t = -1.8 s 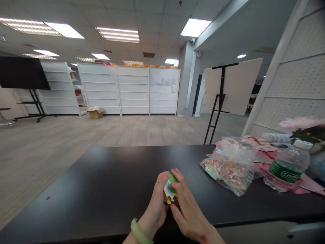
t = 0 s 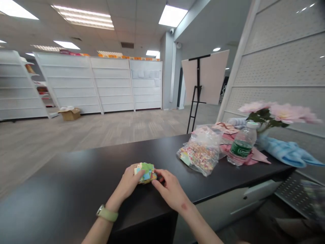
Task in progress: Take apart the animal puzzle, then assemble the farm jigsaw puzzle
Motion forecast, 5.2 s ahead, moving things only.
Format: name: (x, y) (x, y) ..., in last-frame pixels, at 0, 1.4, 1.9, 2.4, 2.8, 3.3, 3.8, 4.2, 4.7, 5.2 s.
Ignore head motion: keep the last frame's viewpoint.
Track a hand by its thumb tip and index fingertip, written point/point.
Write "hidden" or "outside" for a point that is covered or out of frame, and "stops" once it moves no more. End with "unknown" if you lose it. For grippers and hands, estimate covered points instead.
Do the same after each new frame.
stack of colorful puzzle pieces: (146, 173) (143, 171) (143, 171) (143, 171) (146, 173) (135, 168) (133, 167) (135, 168) (132, 163) (134, 170)
clear printed plastic bag: (199, 156) (199, 156) (199, 156) (199, 156) (196, 155) (174, 160) (172, 169) (176, 167) (174, 165) (173, 164)

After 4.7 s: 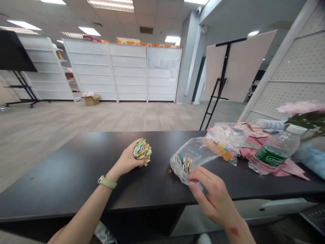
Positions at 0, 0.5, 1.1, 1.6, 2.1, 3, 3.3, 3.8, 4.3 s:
stack of colorful puzzle pieces: (143, 151) (144, 157) (148, 167) (128, 138) (148, 165) (178, 187) (180, 164) (179, 173) (177, 177)
clear printed plastic bag: (189, 161) (189, 160) (191, 164) (189, 164) (189, 164) (192, 152) (188, 174) (186, 175) (183, 176)
left hand: (147, 161)/(145, 141) (146, 153)/(147, 145) (151, 171)/(151, 160) (125, 137)/(132, 132) (153, 168)/(149, 155) (173, 181)/(181, 150) (184, 160)/(180, 146) (189, 187)/(185, 152) (165, 161)/(165, 159)
right hand: (191, 182)/(189, 187) (187, 180)/(188, 188) (201, 180)/(198, 180) (222, 153)/(218, 145) (216, 158)/(215, 149) (196, 186)/(201, 200) (197, 187)/(202, 201) (196, 176)/(195, 185) (207, 165)/(201, 166)

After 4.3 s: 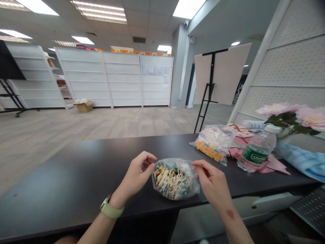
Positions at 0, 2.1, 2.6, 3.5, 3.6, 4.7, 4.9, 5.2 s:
clear printed plastic bag: (175, 179) (126, 147) (129, 151) (128, 151) (129, 155) (129, 159) stops
clear plastic bag with orange puzzle pieces: (212, 144) (190, 140) (157, 166) (159, 165) (160, 166) (117, 174) stops
left hand: (157, 166)/(157, 164) (130, 163)/(120, 149) (125, 174)/(118, 146) (119, 168)/(117, 149) (120, 170)/(118, 152) (119, 168)/(120, 155) (120, 168)/(122, 155) (115, 169)/(125, 157)
right hand: (197, 166)/(192, 168) (187, 157)/(190, 150) (178, 168)/(178, 160) (179, 174)/(182, 166) (179, 175)/(182, 166) (153, 169)/(147, 167) (153, 167)/(152, 169) (155, 167)/(155, 172)

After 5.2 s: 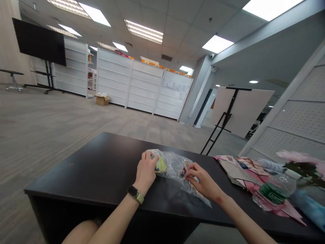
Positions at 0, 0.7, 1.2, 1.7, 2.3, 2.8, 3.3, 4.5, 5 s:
clear printed plastic bag: (164, 164) (169, 173) (173, 173) (192, 171) (217, 168) (213, 167) (202, 169) (203, 161) (193, 167)
clear plastic bag with orange puzzle pieces: (189, 178) (189, 178) (189, 178) (207, 180) (217, 184) (214, 185) (219, 183) (235, 184) (203, 186)
left hand: (149, 169)/(159, 161) (167, 189)/(171, 167) (166, 161)/(163, 155) (190, 168)/(187, 167) (194, 175)/(190, 172) (186, 173)/(190, 171) (188, 168)/(183, 172) (191, 159)/(186, 160) (182, 159)/(177, 161)
right hand: (187, 178)/(186, 182) (180, 188)/(174, 167) (184, 186)/(178, 166) unknown

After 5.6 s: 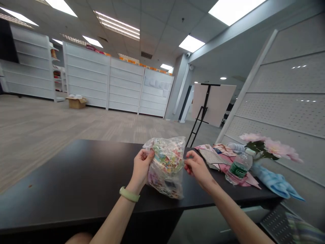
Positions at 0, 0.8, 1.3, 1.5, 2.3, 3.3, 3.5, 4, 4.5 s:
clear printed plastic bag: (167, 153) (157, 154) (155, 153) (153, 151) (158, 145) (165, 149) (167, 148) (188, 126) (205, 159)
clear plastic bag with orange puzzle pieces: (167, 181) (159, 181) (157, 183) (157, 181) (160, 176) (167, 182) (167, 182) (168, 177) (168, 176)
left hand: (155, 153)/(151, 155) (144, 148)/(146, 150) (142, 148)/(144, 151) (141, 145)/(144, 150) (143, 141)/(144, 148) (165, 185)/(154, 150) (165, 183)/(156, 151) (165, 182)/(157, 151) (164, 164)/(166, 159)
right hand: (185, 160)/(187, 157) (181, 174)/(176, 174) (169, 180)/(169, 182) (175, 166)/(173, 161) (173, 149)/(170, 152) (174, 136)/(174, 136) (178, 135)/(178, 134) (206, 114)/(208, 113) (215, 160)/(225, 158)

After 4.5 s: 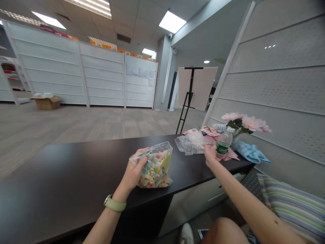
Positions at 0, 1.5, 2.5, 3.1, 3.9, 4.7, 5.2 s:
clear plastic bag with orange puzzle pieces: (154, 167) (174, 161) (156, 162) (151, 159) (137, 154) (145, 148) (134, 141)
heap of mixed jigsaw pieces: (154, 171) (174, 164) (163, 172) (158, 169) (146, 165) (150, 165) (145, 164)
left hand: (148, 156)/(150, 150) (174, 182)/(165, 153) (164, 137)/(163, 135) (147, 158)/(141, 146) (143, 129)/(139, 133) (159, 133)/(156, 133) (139, 118)/(136, 120)
right hand: (200, 143)/(209, 139) (191, 149)/(182, 143) (166, 157)/(171, 148) (160, 181)/(166, 152) (152, 155)/(151, 149) (146, 177)/(149, 155) (149, 167)/(148, 154)

